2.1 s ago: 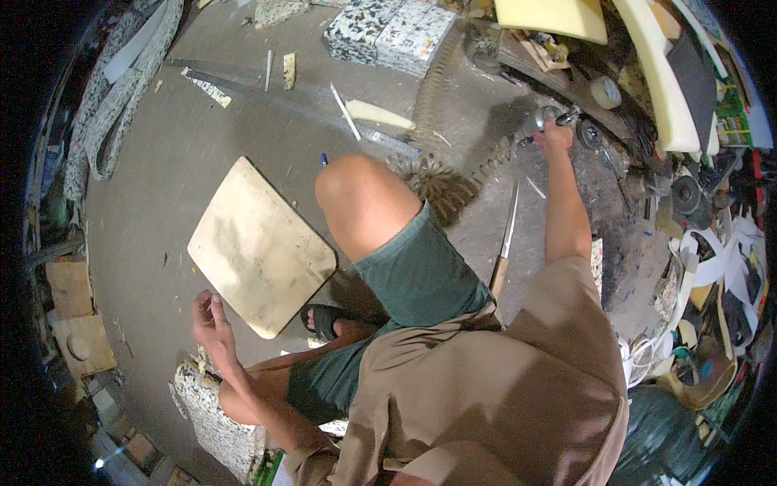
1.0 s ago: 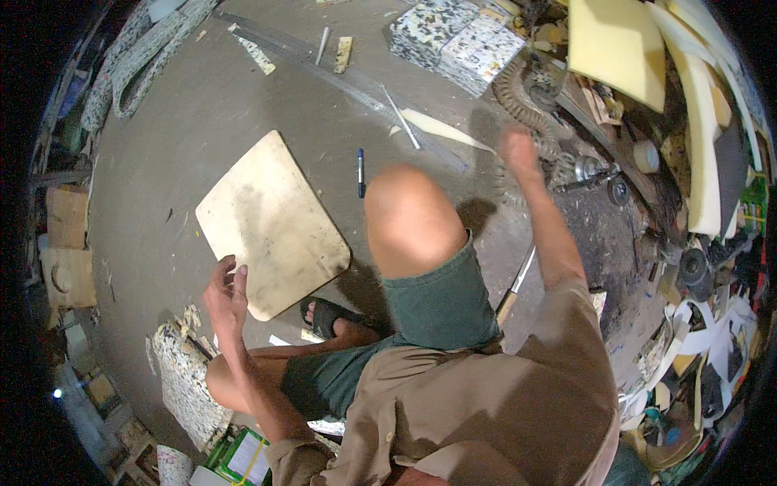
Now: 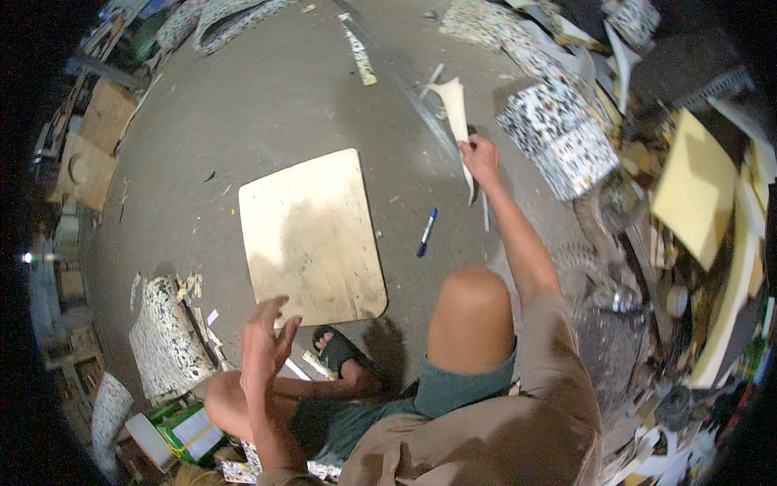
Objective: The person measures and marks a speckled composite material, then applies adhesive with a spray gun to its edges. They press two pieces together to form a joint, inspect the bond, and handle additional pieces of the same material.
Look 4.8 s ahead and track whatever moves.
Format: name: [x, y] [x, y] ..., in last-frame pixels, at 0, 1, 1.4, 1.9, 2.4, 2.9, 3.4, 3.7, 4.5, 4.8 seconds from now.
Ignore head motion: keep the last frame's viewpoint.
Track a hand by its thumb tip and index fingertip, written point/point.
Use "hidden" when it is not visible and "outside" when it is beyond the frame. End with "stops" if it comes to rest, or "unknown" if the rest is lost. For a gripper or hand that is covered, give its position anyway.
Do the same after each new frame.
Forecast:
large speckled foam sheet: [168, 338] [168, 338] [168, 338] [168, 338] [168, 338] [168, 338] [168, 338] [170, 323] [150, 329] [158, 325]
tapered cream foam strip: [456, 119] [405, 72] [353, 70] [338, 157] [260, 328] outside outside stops
narrow speckled foam strip: [359, 55] [359, 55] [353, 45] [328, 112] [222, 320] hidden hidden hidden hidden hidden
short white foam strip: [431, 80] [439, 66] hidden hidden hidden hidden hidden hidden hidden hidden
bunch of small speckled foam scraps: [191, 289] [191, 289] [191, 289] [191, 289] [191, 289] [191, 289] [191, 289] [203, 272] [245, 391] [230, 384]
left hand: [294, 319]/[282, 300] [352, 203]/[331, 196] [377, 198]/[343, 193] [361, 166]/[349, 167] [232, 313]/[223, 299] outside [176, 362]/[189, 373] [168, 353]/[176, 351] [147, 352]/[140, 359] [206, 328]/[204, 319]
right hand: [461, 144]/[468, 141] [435, 80]/[441, 76] [383, 78]/[386, 74] [375, 161]/[371, 148] [270, 315]/[234, 288] [283, 292]/[279, 268] [227, 270]/[217, 243] [192, 275]/[177, 252] [257, 439]/[251, 433] [153, 360]/[127, 334]

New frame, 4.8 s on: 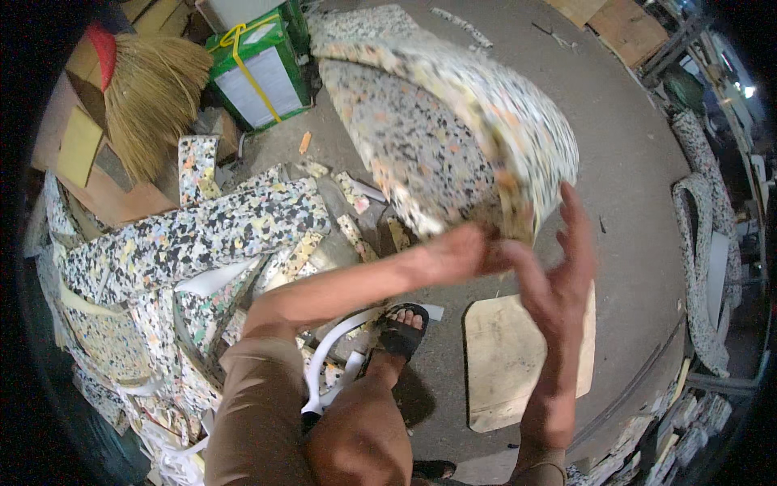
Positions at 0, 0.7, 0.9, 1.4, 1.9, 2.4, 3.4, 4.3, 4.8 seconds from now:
large speckled foam sheet: [455, 134] [481, 183] [526, 183] [603, 421] [532, 381] [532, 363] [501, 292] [527, 349] [501, 237]
left hand: [476, 260]/[484, 255] [404, 125]/[419, 128] [576, 264]/[576, 216] [555, 445]/[592, 467] [472, 296]/[469, 272] [407, 277]/[397, 276] [404, 236]/[400, 245] [437, 180]/[434, 172] [373, 42]/[327, 14]
right hand: [506, 237]/[555, 194] [476, 310]/[507, 275] [561, 369]/[592, 341] unknown

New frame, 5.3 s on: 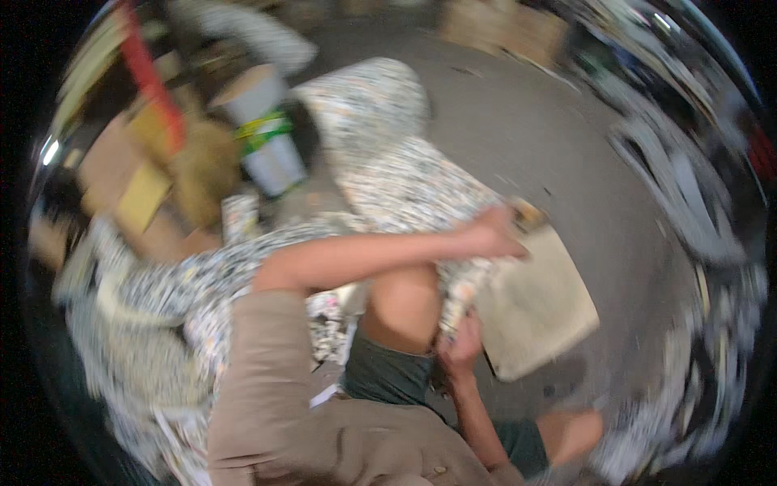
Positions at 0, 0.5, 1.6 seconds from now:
large speckled foam sheet: [395, 176] [373, 199] [403, 213]
left hand: [525, 260]/[510, 218] [501, 269]/[501, 226] [437, 309]/[423, 262]
right hand: [442, 327]/[454, 314] [527, 252]/[526, 235] [495, 278]/[524, 257]

